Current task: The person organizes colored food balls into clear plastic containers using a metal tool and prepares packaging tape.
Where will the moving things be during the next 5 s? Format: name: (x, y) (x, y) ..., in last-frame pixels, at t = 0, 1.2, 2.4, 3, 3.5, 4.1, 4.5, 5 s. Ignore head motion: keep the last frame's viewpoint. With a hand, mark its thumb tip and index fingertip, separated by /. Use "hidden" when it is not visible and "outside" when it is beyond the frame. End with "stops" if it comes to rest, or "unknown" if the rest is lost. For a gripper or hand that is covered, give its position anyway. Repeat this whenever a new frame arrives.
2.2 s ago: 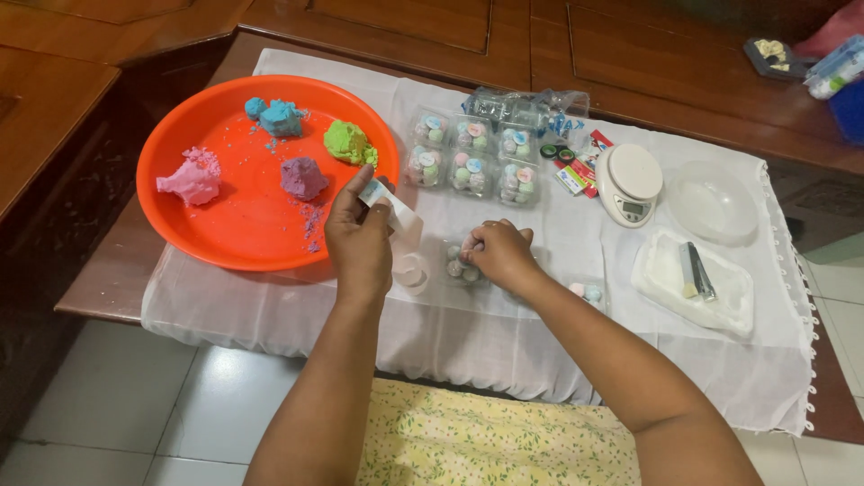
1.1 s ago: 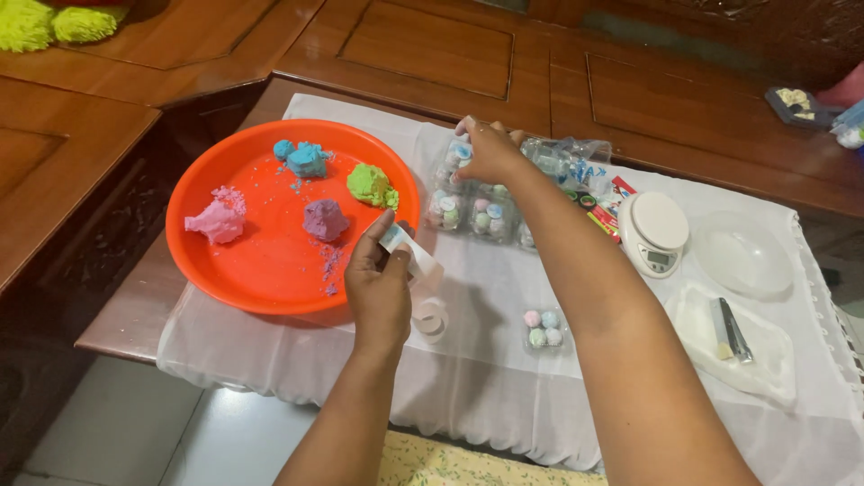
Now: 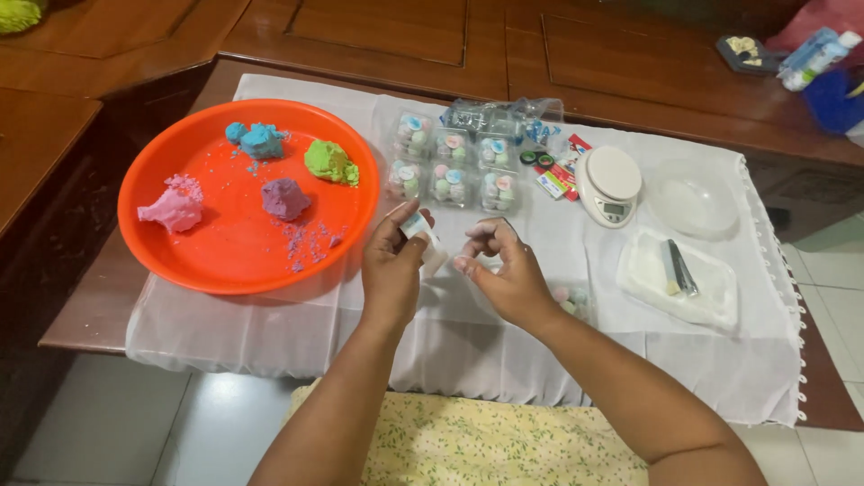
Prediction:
clear clamshell box of pastel balls: (571, 302) (571, 302) (571, 302) (571, 302) (571, 302) (566, 295) (500, 145) (453, 133)
roll of sticker labels: (420, 235) (420, 233) (444, 240) (441, 242) (435, 239) (411, 235) stops
white backing paper strip: hidden hidden hidden (455, 281) (444, 282) (419, 298) (423, 291) (423, 288)
left hand: (422, 238)/(413, 202) (424, 240)/(411, 208) (449, 250)/(440, 215) (446, 250)/(434, 218) (441, 247)/(424, 212) (416, 241)/(397, 206) stops
right hand: (457, 265)/(472, 237) (519, 253)/(525, 249) (465, 280)/(470, 264) (499, 279)/(505, 274) (584, 292)/(579, 293) (574, 327)/(557, 272) (498, 177)/(502, 128) (453, 154)/(452, 112)

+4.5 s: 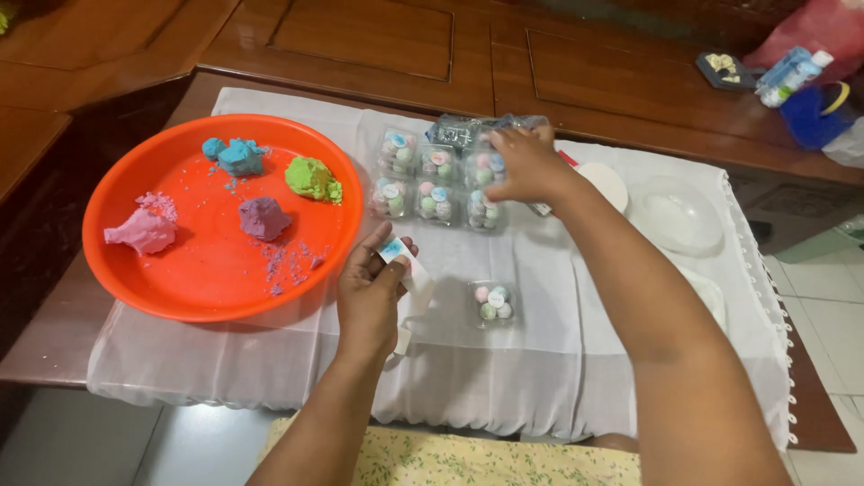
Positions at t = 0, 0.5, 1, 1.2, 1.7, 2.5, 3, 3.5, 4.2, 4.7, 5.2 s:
clear clamshell box of pastel balls: (493, 302) (493, 302) (493, 302) (493, 308) (493, 160) (487, 164) (494, 162) stops
clear clamshell box of pastel balls: (487, 165) (441, 152) (446, 157) stops
roll of sticker labels: (398, 255) (395, 255) (388, 257) (390, 259) (398, 259) (398, 260) (397, 260) (405, 259) (467, 264) (493, 308) (482, 293)
white backing paper strip: (409, 317) (409, 315) (410, 321) (410, 323) (411, 329) (409, 332) (408, 331) (416, 333) (395, 337) (464, 348) (480, 328)
left hand: (403, 263)/(384, 225) (403, 265)/(383, 227) (399, 266)/(377, 226) (399, 268)/(379, 229) (405, 270)/(386, 233) (407, 270)/(388, 231) (407, 271)/(387, 232) (414, 268)/(395, 230) (477, 277)/(457, 233) (499, 317)/(502, 297) (495, 297)/(485, 301)
right hand: (486, 197)/(490, 147) (441, 172)/(439, 130) (486, 302)/(468, 243) (504, 339)/(484, 287) (497, 185)/(499, 135) (481, 191)/(483, 140) (500, 130)/(506, 136) (513, 146)/(503, 147) (487, 291)/(492, 271) (505, 318)/(509, 308) (508, 307)/(514, 310)

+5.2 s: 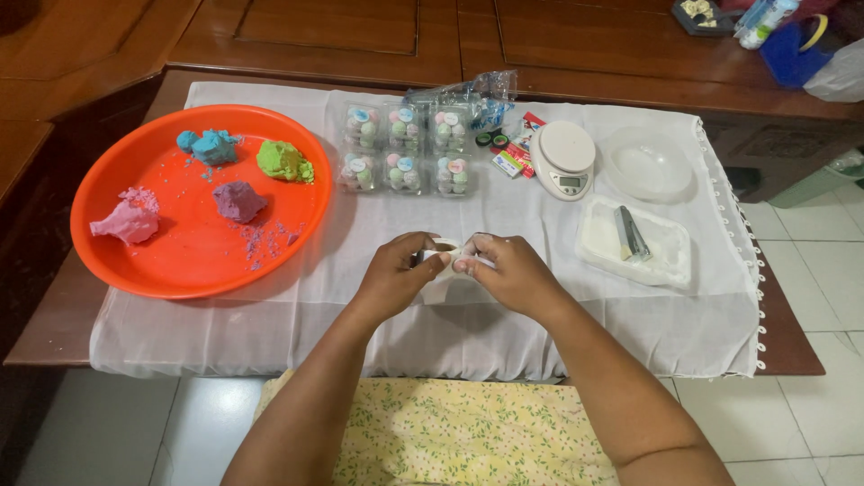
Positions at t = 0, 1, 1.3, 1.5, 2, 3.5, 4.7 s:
roll of sticker labels: (440, 257) (503, 177) (513, 159) (507, 155) stops
white backing paper strip: (437, 288) (565, 229) (566, 264) (590, 299) (541, 254) (661, 106) (671, 226)
metal stapler: (630, 234) (630, 234) (630, 234) (628, 221) (533, 177) (530, 185) (530, 185)
white rectangular foam tray: (635, 244) (635, 244) (635, 244) (635, 244) (635, 244) (687, 151) (670, 173)
translucent round plastic bowl: (645, 165) (645, 165) (645, 165) (645, 165) (645, 165) (645, 165) (644, 126)
left hand: (448, 258)/(441, 262) (519, 179)/(513, 173) (517, 173)/(509, 157) (506, 172)/(500, 160) (510, 153)/(514, 134) (576, 230)/(584, 214) (609, 168)/(618, 167)
right hand: (462, 266)/(469, 269) (644, 180)/(626, 200) (607, 237)/(640, 225) (617, 245)/(637, 237) (517, 198)/(526, 196) (736, 161)/(736, 160) (686, 202)/(682, 219)

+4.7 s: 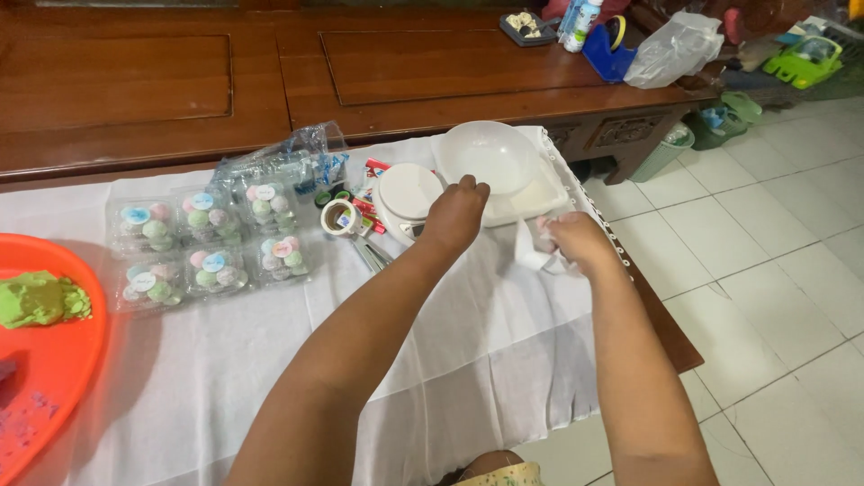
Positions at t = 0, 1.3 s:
translucent round plastic bowl: (487, 158) (523, 177)
left hand: (466, 204)/(474, 201) (345, 273)/(350, 249)
right hand: (545, 222)/(546, 240) (396, 275)/(416, 258)

